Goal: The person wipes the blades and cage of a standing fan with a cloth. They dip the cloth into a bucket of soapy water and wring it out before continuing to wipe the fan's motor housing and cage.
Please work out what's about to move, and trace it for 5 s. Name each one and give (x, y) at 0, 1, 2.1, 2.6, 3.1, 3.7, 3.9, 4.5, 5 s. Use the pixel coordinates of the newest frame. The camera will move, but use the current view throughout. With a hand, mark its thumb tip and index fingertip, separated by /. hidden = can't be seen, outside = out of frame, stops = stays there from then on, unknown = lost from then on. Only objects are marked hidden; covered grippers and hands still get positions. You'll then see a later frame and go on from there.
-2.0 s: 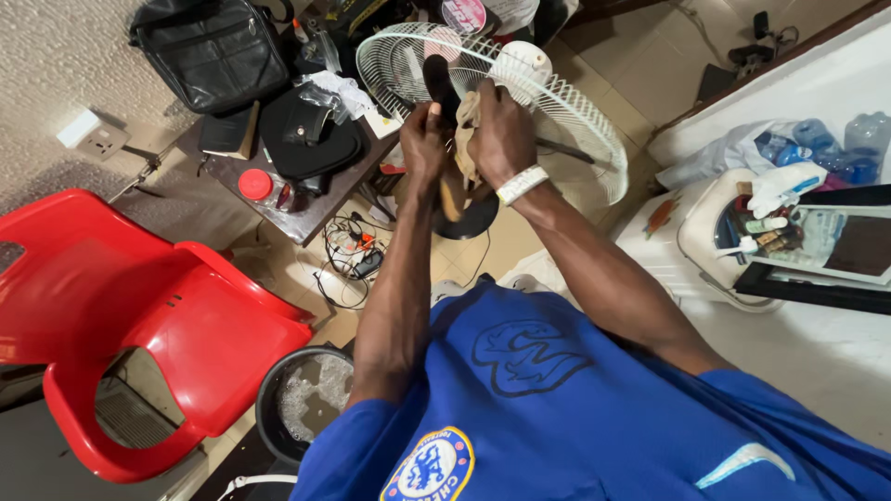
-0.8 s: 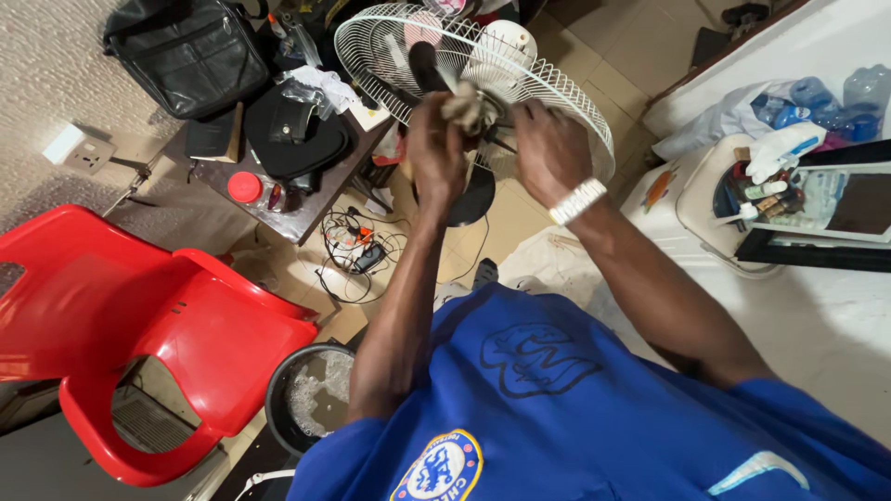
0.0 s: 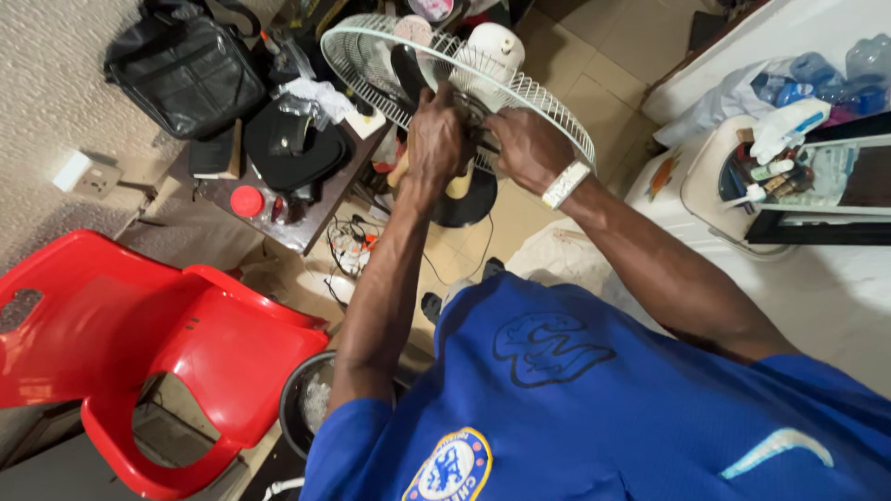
tan cleaning cloth: (461, 132) (469, 119) (483, 105) (463, 177) (525, 164) (489, 138) (471, 124) (467, 146) (457, 138)
left hand: (476, 128)/(465, 122) (469, 126)/(476, 99) (479, 123)/(494, 95) (468, 177)/(458, 168) (469, 119)/(458, 99) (438, 91)/(439, 92) (441, 89)/(442, 89) (440, 131)/(448, 101) (438, 128)/(435, 116)
right hand: (505, 152)/(491, 126) (496, 147)/(491, 94) (511, 131)/(517, 80) (492, 199)/(552, 130) (532, 175)/(542, 138) (489, 143)/(513, 98) (472, 129)/(473, 97) (460, 107)/(472, 102) (448, 96)/(460, 85)

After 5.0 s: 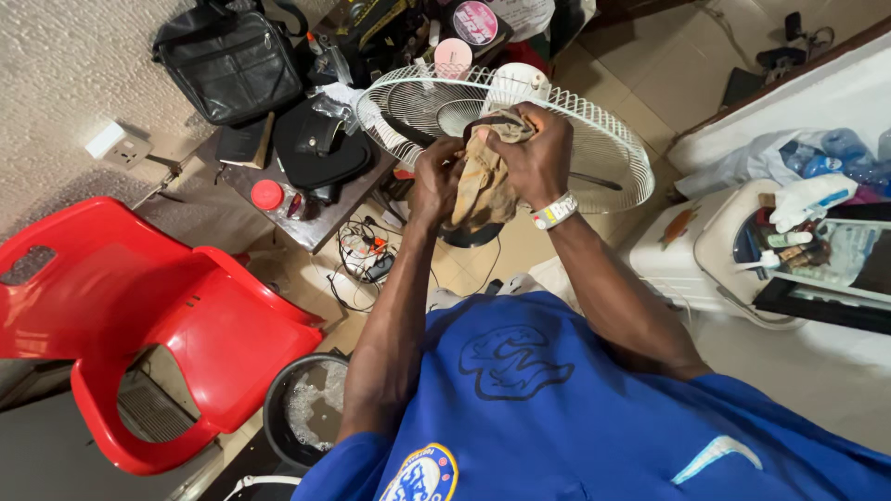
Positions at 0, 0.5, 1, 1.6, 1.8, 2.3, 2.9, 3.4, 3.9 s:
tan cleaning cloth: (484, 174) (485, 175) (481, 157) (474, 153) (472, 151) (474, 217) (488, 171) (465, 154) (430, 155)
left hand: (466, 157)/(465, 145) (463, 159)/(458, 149) (444, 149)/(455, 123) (440, 162)/(457, 141) (442, 164)/(457, 135) (429, 175)/(430, 165) (460, 197)/(462, 166) (460, 204)/(463, 179) (423, 191)/(421, 187)
right hand: (482, 133)/(496, 124) (493, 137)/(503, 120) (460, 165)/(477, 133) (469, 130)/(492, 120) (476, 125)/(489, 108) (479, 226)/(490, 182) (502, 165)/(510, 152) (471, 187)/(469, 140) (435, 182)/(429, 169)

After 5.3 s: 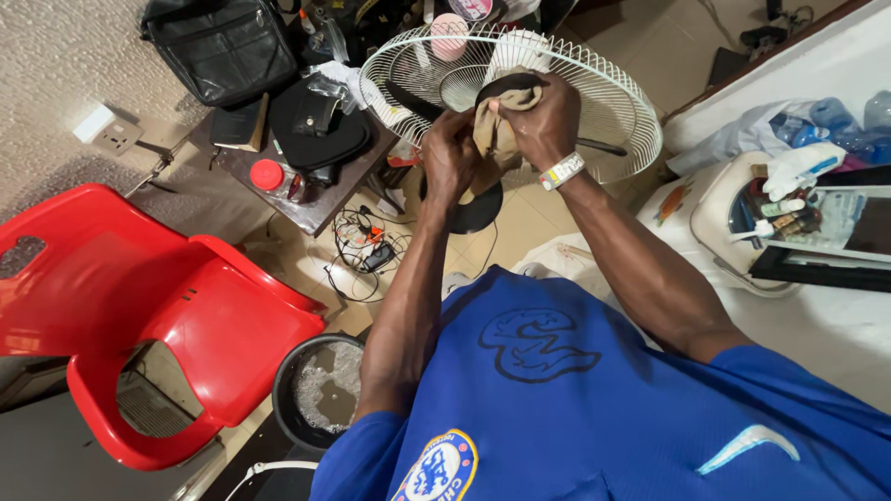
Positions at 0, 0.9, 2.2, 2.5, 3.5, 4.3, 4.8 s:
tan cleaning cloth: (496, 128) (513, 96) (438, 152) (479, 122) (504, 86) (491, 95) (440, 121)
left hand: (464, 137)/(476, 109) (469, 122)/(469, 111) (435, 161)/(425, 136) (482, 136)/(474, 102) (477, 98)/(495, 74) (493, 100)/(500, 76) (445, 136)/(408, 114)
right hand: (490, 103)/(505, 91) (518, 70)/(537, 62) (508, 118)/(511, 105) (508, 110)/(508, 118) (516, 122)/(513, 118) (502, 126)/(503, 113) (535, 150)/(533, 145)

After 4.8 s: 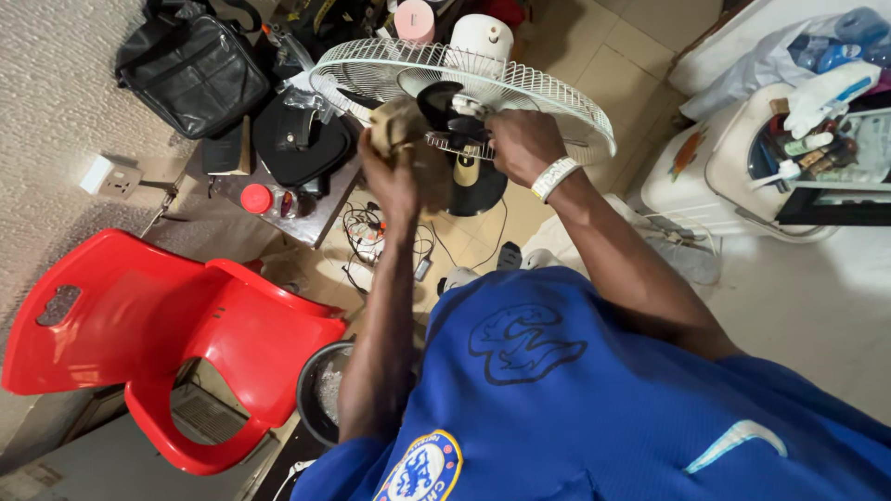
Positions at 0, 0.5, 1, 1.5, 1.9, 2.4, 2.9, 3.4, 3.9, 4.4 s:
tan cleaning cloth: (400, 129) (429, 119) (433, 117) (412, 148) (442, 126) (477, 123) (488, 134) (460, 173) (493, 161) (472, 141)
standing fan with white cage and black blades: (465, 103) (460, 91) (461, 91) (464, 103) (463, 101) (463, 103) (460, 96) (458, 99) (456, 95) (447, 90)
left hand: (407, 144)/(367, 127) (453, 150)/(451, 129) (455, 138)/(459, 123) (434, 180)/(423, 153) (433, 152)/(414, 124) (470, 142)/(464, 103) (482, 136)/(484, 90) (441, 175)/(448, 142) (465, 160)/(454, 134) (458, 138)/(452, 133)
right hand: (499, 145)/(497, 140) (489, 136)/(487, 138) (486, 135)/(489, 135) (507, 138)/(514, 138) (517, 141)/(526, 133) (522, 145)/(525, 139) (520, 136)/(520, 117) (481, 200)/(492, 144) (512, 189)/(511, 131) (488, 152)/(484, 112)

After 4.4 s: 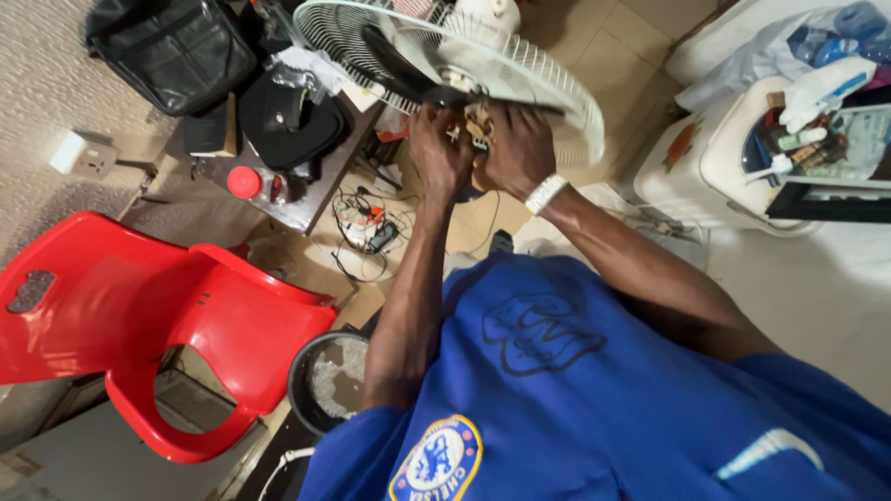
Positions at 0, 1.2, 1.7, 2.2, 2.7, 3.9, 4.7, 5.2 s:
tan cleaning cloth: (477, 132) (545, 179) (511, 158) (494, 136) (514, 164) (498, 187) (466, 168) (466, 138)
standing fan with white cage and black blades: (454, 78) (464, 82) (460, 85) (464, 86) stops
left hand: (462, 129)/(457, 123) (462, 113)/(436, 106) (457, 112)/(437, 107) (452, 104)/(440, 114) (435, 105)/(456, 119) (419, 111)/(472, 131) (451, 93)/(448, 105) (433, 93)/(434, 101)
right hand: (493, 144)/(491, 103) (550, 198)/(551, 174) (523, 162)/(530, 123) (512, 143)/(518, 132) (532, 170)/(538, 150) (526, 175)/(510, 143) (467, 137)/(462, 106) (476, 143)/(477, 108)

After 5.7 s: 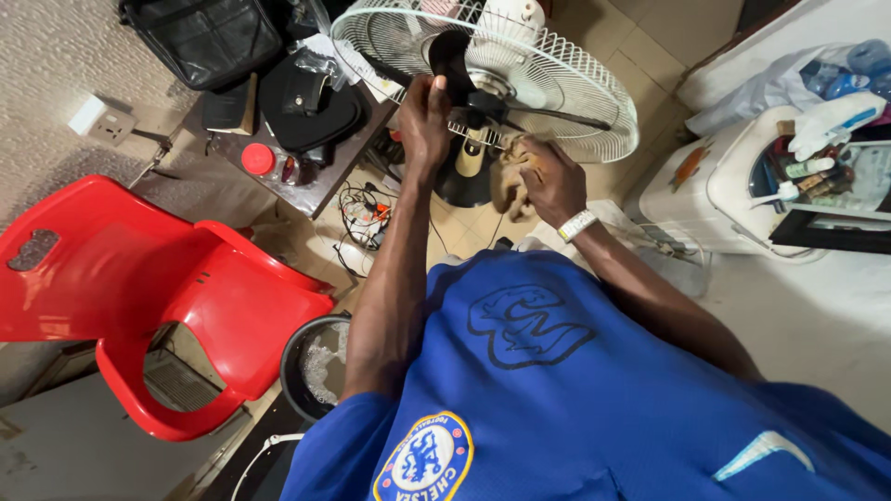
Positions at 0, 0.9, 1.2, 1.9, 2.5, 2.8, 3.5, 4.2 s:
tan cleaning cloth: (517, 178) (495, 151) (497, 141) (496, 129) (534, 155) (520, 157) (531, 169) (492, 135)
left hand: (439, 77)/(443, 93) (462, 86)/(441, 89) (468, 81)/(434, 83) (456, 88)/(419, 84) (478, 82)/(447, 74) (477, 80)/(445, 74) (471, 87)/(437, 84) (467, 107)/(445, 99)
right hand: (523, 168)/(524, 139) (495, 126)/(514, 112) (497, 116)/(512, 107) (497, 117)/(508, 95) (547, 166)/(551, 147) (503, 144)/(513, 113) (525, 165)/(536, 155) (489, 135)/(491, 116)

